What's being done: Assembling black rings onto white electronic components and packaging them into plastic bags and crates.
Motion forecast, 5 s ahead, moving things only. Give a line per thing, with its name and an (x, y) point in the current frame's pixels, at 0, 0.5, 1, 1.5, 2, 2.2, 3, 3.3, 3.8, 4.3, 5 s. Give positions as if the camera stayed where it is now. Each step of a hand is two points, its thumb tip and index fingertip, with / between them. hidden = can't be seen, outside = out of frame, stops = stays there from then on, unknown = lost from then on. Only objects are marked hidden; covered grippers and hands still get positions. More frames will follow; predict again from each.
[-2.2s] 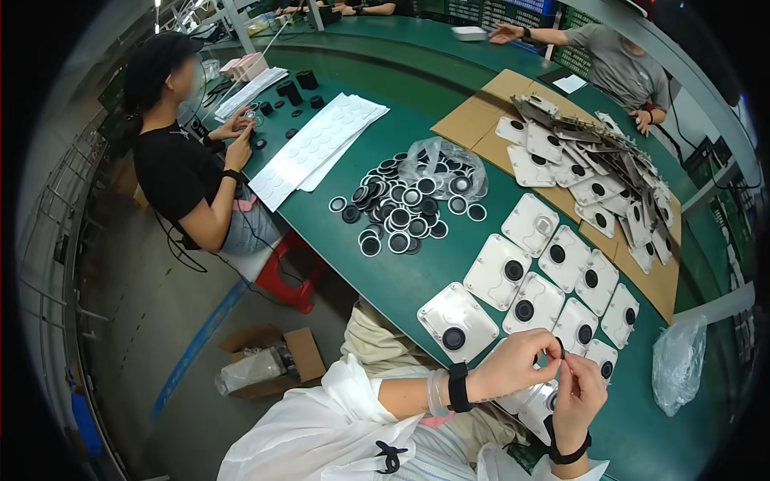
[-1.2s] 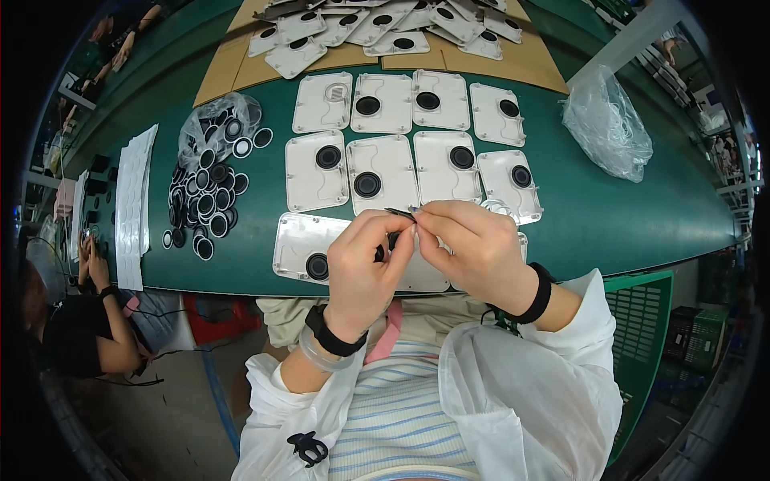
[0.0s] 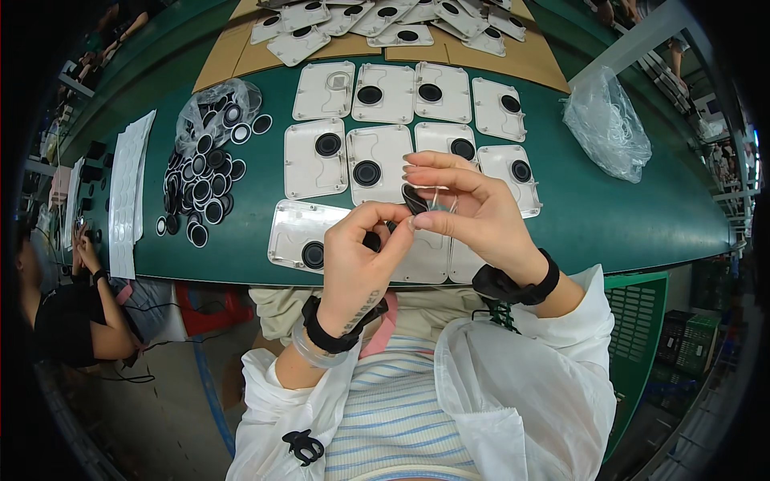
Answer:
black round ring disc: (414, 198) (431, 215) (398, 203) (380, 20) (345, 77) (343, 80) (344, 82) (343, 80) hidden hidden hidden
thin white backing rings: (443, 202) (470, 204) (503, 188) hidden hidden hidden hidden hidden hidden hidden hidden
left hand: (410, 226)/(407, 221) (406, 225)/(414, 225) (394, 218)/(401, 231) (301, 134)/(313, 107) (330, 132)/(339, 108) (331, 133)/(338, 110) (331, 133)/(338, 108) (333, 126)/(340, 103) (347, 86)/(345, 87) (372, 89)/(362, 80) (362, 97)/(358, 86)
right hand: (425, 218)/(415, 184) (519, 171)/(513, 159) (433, 214)/(428, 200) (398, 16)/(400, 16) (353, 73)/(360, 73) (351, 75)/(356, 74) (352, 83)/(361, 77) (352, 88)/(361, 77) (358, 78)/(374, 70) (372, 68)/(384, 64) (361, 76)/(379, 72)

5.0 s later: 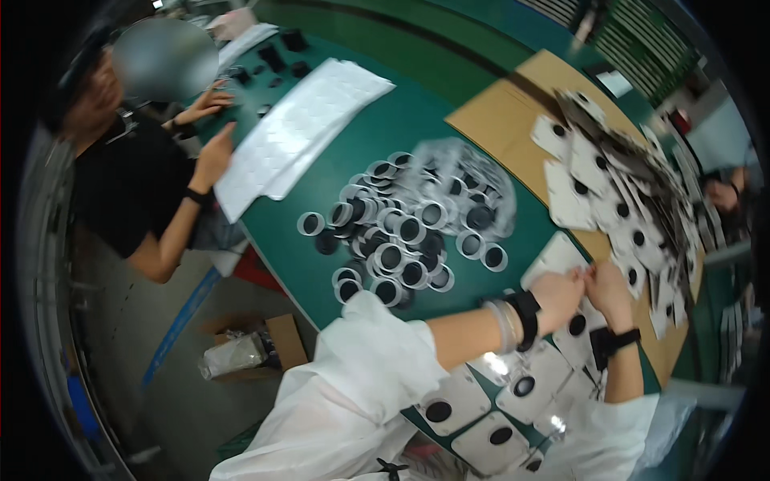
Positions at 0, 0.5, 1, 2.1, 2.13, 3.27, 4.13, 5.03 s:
white square plate: (454, 400) (454, 400) (454, 400) (454, 400) (454, 400) (454, 400) (455, 401) (486, 448)
white square plate: (491, 443) (491, 443) (491, 443) (491, 443) (491, 443) (491, 443) (491, 443) (518, 441)
white square plate: (523, 463) (523, 463) (523, 463) (523, 463) (523, 463) (523, 463) (523, 464) (580, 427)
left hand: (569, 299)/(572, 283) (558, 281)/(562, 269) (556, 270)/(575, 257) (549, 275)/(566, 258) (550, 274)/(564, 258) (416, 173)/(413, 164) (420, 404)/(488, 384) (463, 453)/(517, 426)
right hand: (580, 272)/(591, 280) (573, 263)/(581, 270) (638, 302)/(638, 305) (688, 419)/(695, 406) (688, 418)/(694, 407) outside/(584, 475) outside/(551, 453) (562, 442)/(600, 429)

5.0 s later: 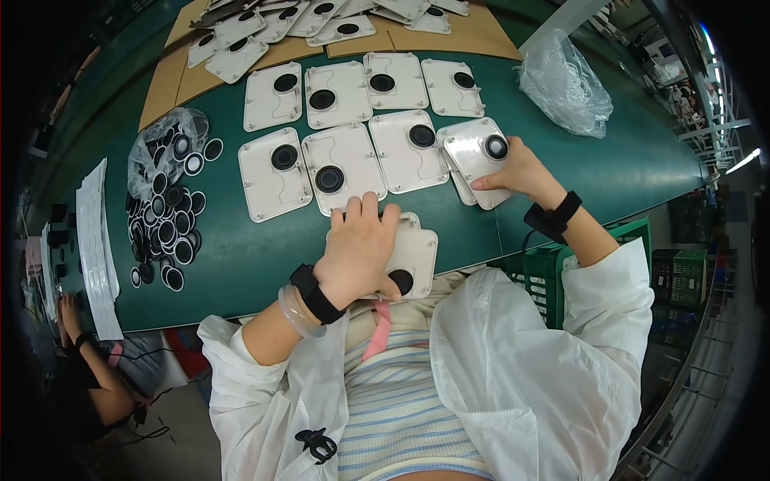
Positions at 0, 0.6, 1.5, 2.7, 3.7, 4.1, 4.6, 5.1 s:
white square plate: (395, 262) (294, 153) (346, 122) hidden hidden hidden hidden hidden
white square plate: (408, 226) (276, 177) (325, 132) hidden hidden hidden hidden hidden
white square plate: (480, 160) (515, 98) (363, 113) outside stops
brown cardboard sheet with piled plates: (325, 34) (325, 34) (325, 34) (307, 30) (303, 37) (296, 35) (293, 31) (316, 21)
left hand: (388, 288)/(391, 217) (275, 152)/(276, 144) (291, 166)/(260, 143) (141, 117)/(138, 128) (159, 99)/(153, 109) (149, 108)/(142, 109) (145, 102)/(140, 101) (160, 78)/(145, 83)
right hand: (477, 186)/(504, 143) (511, 114)/(507, 103) (358, 109)/(348, 113) (311, 57)/(308, 55) (305, 61)/(288, 56) (303, 58)/(286, 41) (315, 59)/(295, 49) (342, 39)/(325, 36)

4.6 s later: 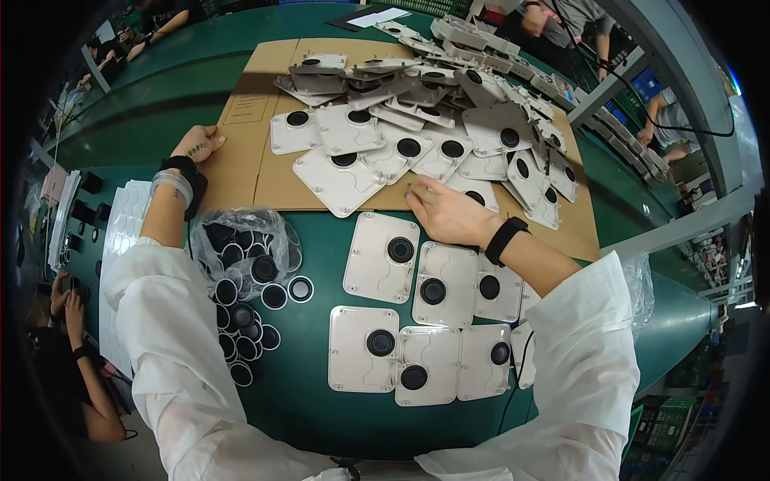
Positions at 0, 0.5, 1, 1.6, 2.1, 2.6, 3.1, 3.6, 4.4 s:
white square plate: (543, 296) (543, 296) (543, 296) (526, 296) (543, 291) (472, 368) (539, 348) (531, 356) (512, 370)
white square plate: (427, 366) (427, 366) (427, 366) (428, 356) (442, 361) (440, 361) (502, 328) (486, 341) (468, 362)
white square plate: (523, 355) (523, 355) (523, 355) (548, 286) (573, 269) (519, 330) (570, 328) (564, 332) (544, 341)
brown cardboard sheet with piled plates: (401, 135) (423, 134) stops
left hand: (223, 139)/(218, 129) (249, 121)/(230, 112) (409, 352)/(414, 315) (397, 384)/(436, 314) (417, 383)/(464, 320) (454, 382)/(463, 306) (428, 212)/(409, 201) (427, 207)/(437, 203) (430, 210)/(428, 196)
right hand: (429, 212)/(413, 189) (468, 212)/(452, 198) (542, 368)/(571, 330) (541, 288)/(559, 287) (548, 288)/(562, 278) (501, 356)/(486, 328) (545, 342)/(536, 322) (542, 355)/(529, 329) (524, 367)/(511, 342)

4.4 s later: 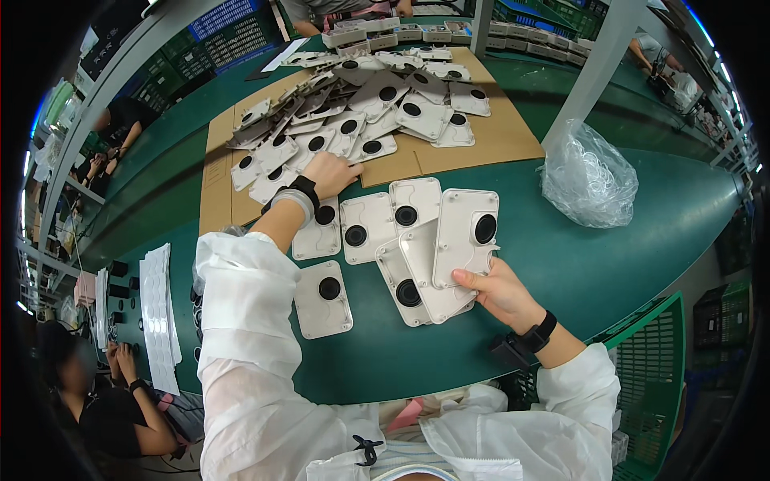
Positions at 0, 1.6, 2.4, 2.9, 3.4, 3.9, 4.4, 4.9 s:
white square plate: (430, 272) hidden (443, 256) (371, 161) hidden hidden hidden hidden
white square plate: (322, 299) (322, 299) (322, 299) (322, 299) (319, 308) (320, 314) (472, 308) (472, 291)
white square plate: (404, 283) hidden (416, 268) (358, 175) hidden hidden hidden hidden
white square plate: (450, 308) (450, 308) (450, 308) (450, 308) (450, 308) (450, 308) (475, 342) (472, 306)
white square plate: (466, 237) hidden (473, 219) (391, 123) hidden hidden hidden hidden
left hand: (357, 179)/(351, 169) (324, 173)/(320, 170) (361, 181)/(358, 180) (267, 314)/(259, 307) (352, 325)/(287, 297) (352, 331)/(307, 308) (463, 332)/(440, 308) (459, 324)/(439, 293)

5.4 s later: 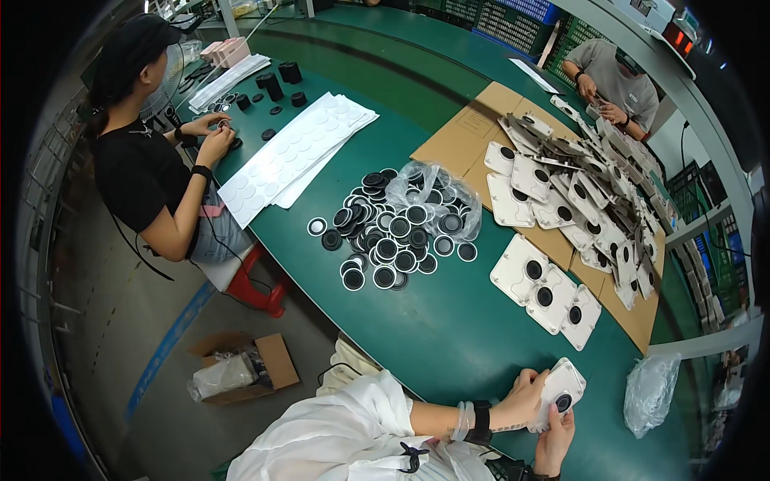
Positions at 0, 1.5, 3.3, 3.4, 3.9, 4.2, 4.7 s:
black round ring disc: (533, 269) (533, 269) (569, 297) (567, 295) (561, 287) hidden hidden
white square plate: (520, 268) (520, 268) (563, 296) (562, 296) (550, 286) (540, 278) hidden
white square plate: (551, 298) (551, 298) (581, 320) (567, 326) (545, 317) (532, 319) hidden
white square plate: (581, 316) (581, 316) hidden (575, 341) (540, 324) (537, 327) hidden
white square plate: (561, 391) (568, 379) (608, 312) (591, 310) (597, 313) (568, 292) (600, 205)
white square plate: (551, 405) (563, 389) (604, 320) (588, 318) (593, 320) (565, 300) (595, 214)
left hand: (537, 401)/(543, 371) (528, 291)/(534, 287) (559, 302)/(545, 266) (554, 302)/(540, 265) (549, 287)/(534, 267) (543, 279)/(539, 273) (518, 275)/(516, 270)
right hand: (555, 405)/(562, 395) (567, 389)/(575, 378) (609, 322)/(601, 319) (601, 315)/(593, 313) (600, 326)/(601, 313) (577, 305)/(589, 290) (607, 207)/(598, 204)

